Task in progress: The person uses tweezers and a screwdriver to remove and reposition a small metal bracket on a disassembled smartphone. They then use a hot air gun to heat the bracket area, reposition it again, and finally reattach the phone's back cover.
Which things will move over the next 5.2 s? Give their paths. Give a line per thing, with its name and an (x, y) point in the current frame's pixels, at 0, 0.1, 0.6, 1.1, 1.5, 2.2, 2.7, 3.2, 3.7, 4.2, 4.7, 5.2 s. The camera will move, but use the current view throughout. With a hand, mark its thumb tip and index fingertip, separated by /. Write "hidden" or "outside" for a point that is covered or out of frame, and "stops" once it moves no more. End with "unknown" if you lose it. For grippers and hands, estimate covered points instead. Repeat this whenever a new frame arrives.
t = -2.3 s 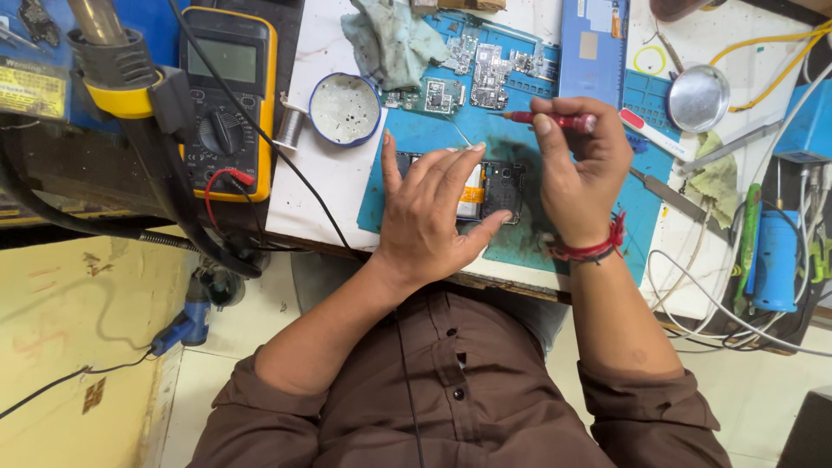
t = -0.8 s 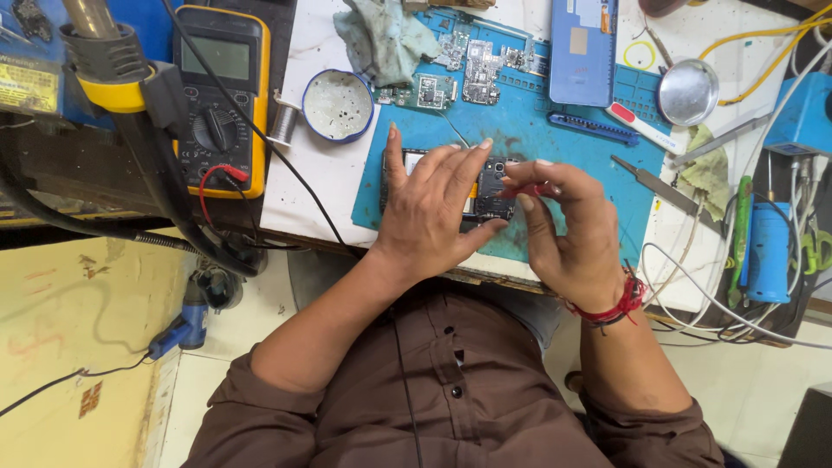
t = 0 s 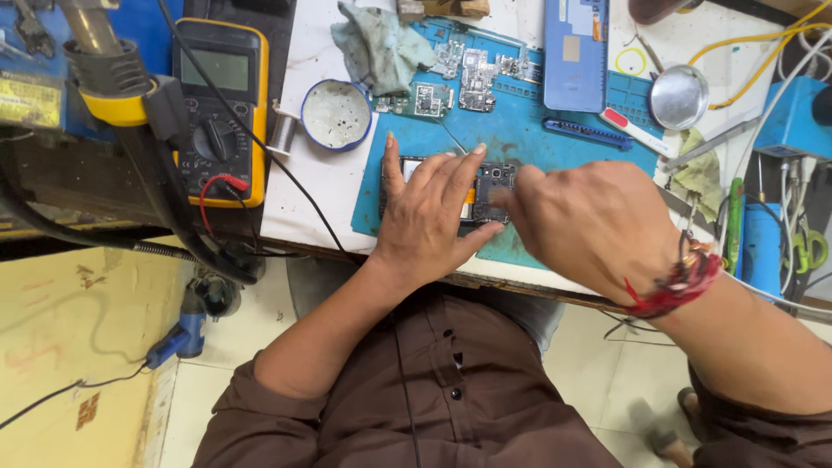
red precision screwdriver: (504, 198) (502, 197) (502, 193) (507, 186) (565, 118) (604, 128) (561, 144) (585, 142) (589, 149) (554, 200) (558, 208) (553, 215)
left hand: (499, 227)/(478, 145) (499, 227)/(478, 145) (498, 225)/(477, 144) (498, 226)/(476, 145) (502, 227)/(480, 146) (503, 227)/(480, 148) (502, 227)/(480, 148) (503, 227)/(481, 148) (496, 211)/(482, 159) (488, 207)/(487, 197) stops
right hand: (501, 207)/(541, 202) (504, 205)/(545, 201) (494, 209)/(527, 204) (507, 186)/(535, 182) (558, 122)/(565, 108) (617, 126)/(628, 114) (568, 144)/(576, 134) (593, 139)/(605, 125) (608, 151)/(622, 136) (579, 197)/(590, 178) (571, 210)/(590, 192) (565, 220)/(586, 200)

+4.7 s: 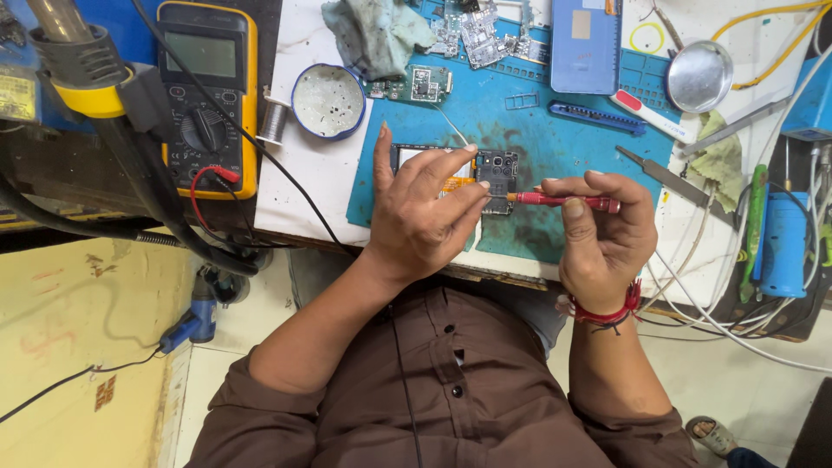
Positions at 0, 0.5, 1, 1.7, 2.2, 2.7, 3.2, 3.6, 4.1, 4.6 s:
red precision screwdriver: (556, 200) (552, 207) (548, 208) (554, 145) (539, 148) (539, 149) (535, 150) (583, 130) (597, 162) (596, 168)
pale blue-grey cleaning cloth: (377, 31) (377, 31) (377, 31) (377, 31) (377, 31) (377, 31) (377, 31) (377, 31) (372, 5) (418, 22)
left hand: (482, 203)/(482, 190) (483, 205)/(484, 193) (488, 212)/(486, 200) (497, 221)/(482, 190) (497, 219)/(482, 189) (494, 220)/(482, 191) (493, 219)/(481, 190) (442, 153)/(446, 119) (408, 92)/(413, 49) (369, 2)/outside
right hand: (570, 202)/(591, 182) (564, 213)/(587, 191) (541, 215)/(603, 177) (554, 151)/(586, 124) (536, 149)/(572, 138) (543, 143)/(577, 147) (530, 151)/(567, 148) (557, 128)/(577, 125) (611, 157)/(608, 152) (598, 167)/(602, 158)

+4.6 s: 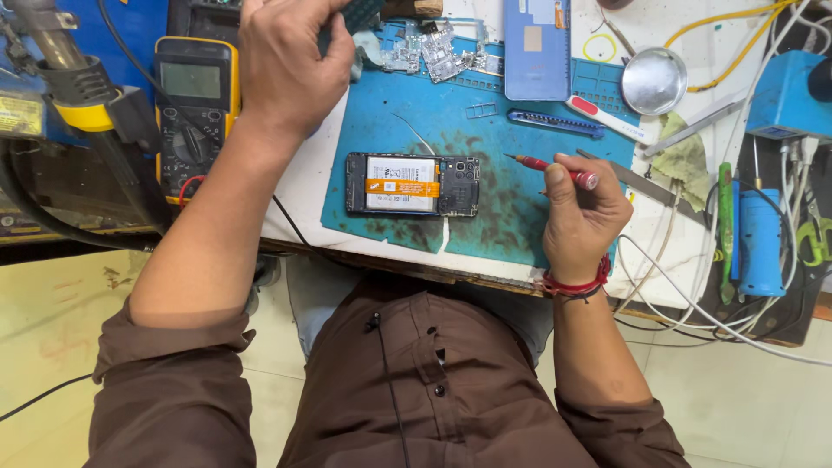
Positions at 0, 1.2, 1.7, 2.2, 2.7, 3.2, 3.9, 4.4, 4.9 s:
red precision screwdriver: (553, 169) (571, 162) (502, 20) (509, 22) (514, 137) (502, 164) (468, 192) (451, 202) (454, 210)
pale blue-grey cleaning cloth: (365, 45) (322, 28) (288, 52) stops
silver shielded circuit board: (439, 55) (395, 70) (387, 73) stops
left hand: (330, 32)/(352, 13) (358, 86)/(365, 75) (443, 201)/(443, 184) (439, 190)/(436, 173) (439, 186)/(426, 164) (438, 187)/(432, 178) (483, 227)/(435, 133) (480, 222)/(433, 133) (473, 223)/(434, 132)
right hand: (553, 167)/(557, 159) (554, 148)/(542, 143) (493, 14)/outside (508, 11)/outside (531, 126)/(564, 99) (511, 162)/(545, 138) (482, 193)/(483, 157) (459, 204)/(450, 177) (457, 217)/(489, 212)

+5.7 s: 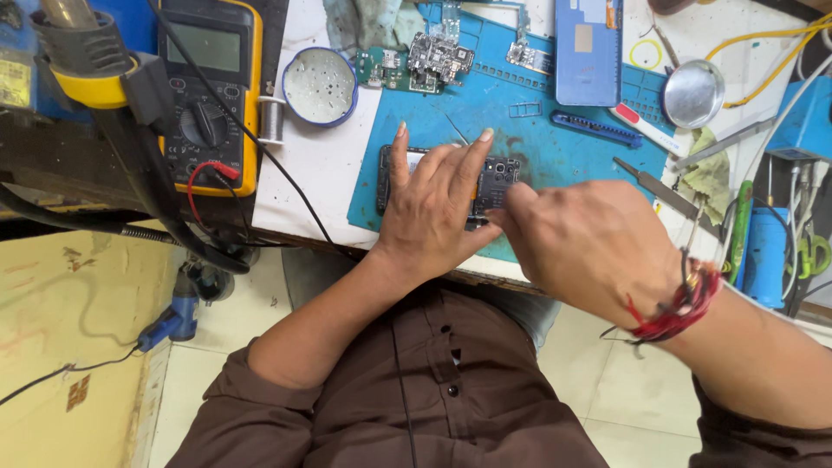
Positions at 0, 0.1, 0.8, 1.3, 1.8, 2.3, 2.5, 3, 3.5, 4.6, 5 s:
red precision screwdriver: (497, 216) hidden hidden hidden (629, 37) (616, 60) (593, 146) (570, 187) (562, 207) (571, 151) (563, 189)
left hand: (501, 226)/(483, 128) (500, 228)/(483, 128) (501, 228)/(487, 127) (500, 229)/(485, 131) (510, 234)/(483, 137) (505, 207)/(480, 144) (494, 196)/(482, 161) (492, 201)/(490, 191) (492, 205)/(491, 197) (515, 231)/(487, 136) (518, 237)/(495, 141)
right hand: (495, 216)/(535, 220) (494, 219)/(529, 218) (504, 222)/(533, 221) (497, 224)/(533, 225) (609, 32)/(635, 7) (625, 53)/(659, 32) (618, 139)/(639, 111) (592, 184)/(613, 155) (561, 207)/(612, 165) (571, 157)/(609, 134) (562, 197)/(598, 176)

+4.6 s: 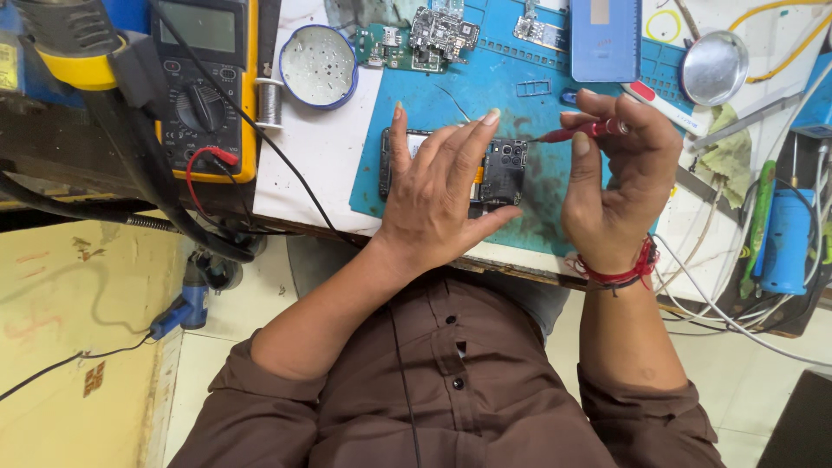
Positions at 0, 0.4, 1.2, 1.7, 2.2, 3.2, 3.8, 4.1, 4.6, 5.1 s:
red precision screwdriver: (578, 131) (569, 172) (583, 174) (580, 185) (583, 191) (525, 228) (537, 226) stops
left hand: (519, 218)/(489, 116) (523, 224)/(497, 121) (522, 224)/(497, 122) (525, 227)/(500, 127) (520, 213)/(508, 176) (469, 173)/(466, 174) (493, 114)/(507, 96) (392, 129)/(416, 104) (370, 204)/(357, 141) (463, 218)/(437, 124)
right hand: (578, 138)/(620, 111) (569, 180)/(607, 157) (582, 181)/(627, 164) (583, 188)/(626, 169) (589, 198)/(642, 178) (491, 213)/(517, 177) (521, 212)/(533, 198) (519, 213)/(528, 205) stops

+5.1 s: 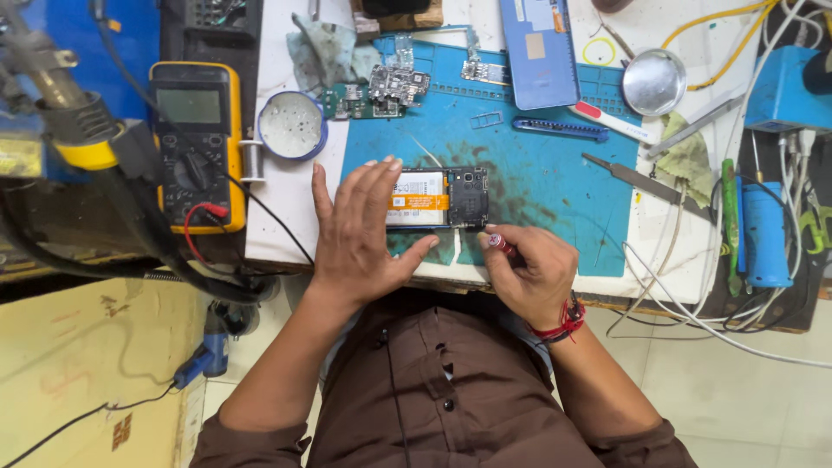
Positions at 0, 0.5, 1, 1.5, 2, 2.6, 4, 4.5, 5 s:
red precision screwdriver: (502, 246) (558, 237) (540, 234) (548, 211) (555, 211) (526, 111) (526, 188) (533, 191) (498, 173)
opened black smartphone: (422, 198) (438, 195) (472, 202) (470, 194) (470, 193) (450, 204) (460, 207) stops
blue phone back cover: (539, 47) (539, 47) (539, 47) (539, 47) (539, 47) (528, 36) (465, 177) (466, 174) (456, 134)
left hand: (434, 241)/(394, 161) (450, 241)/(422, 172) (472, 251)/(435, 197) (482, 238)/(450, 171) (465, 235)/(435, 143) (455, 244)/(443, 145) (437, 184)/(452, 158) (439, 181)/(456, 158) (436, 125)/(445, 99)
right hand: (487, 234)/(492, 226) (539, 226)/(536, 220) (530, 226)/(528, 217) (533, 216)/(525, 192) (525, 213)/(521, 194) (525, 113)/(527, 91) (489, 183)/(514, 148) (493, 185)/(511, 166) (501, 171)/(485, 158)

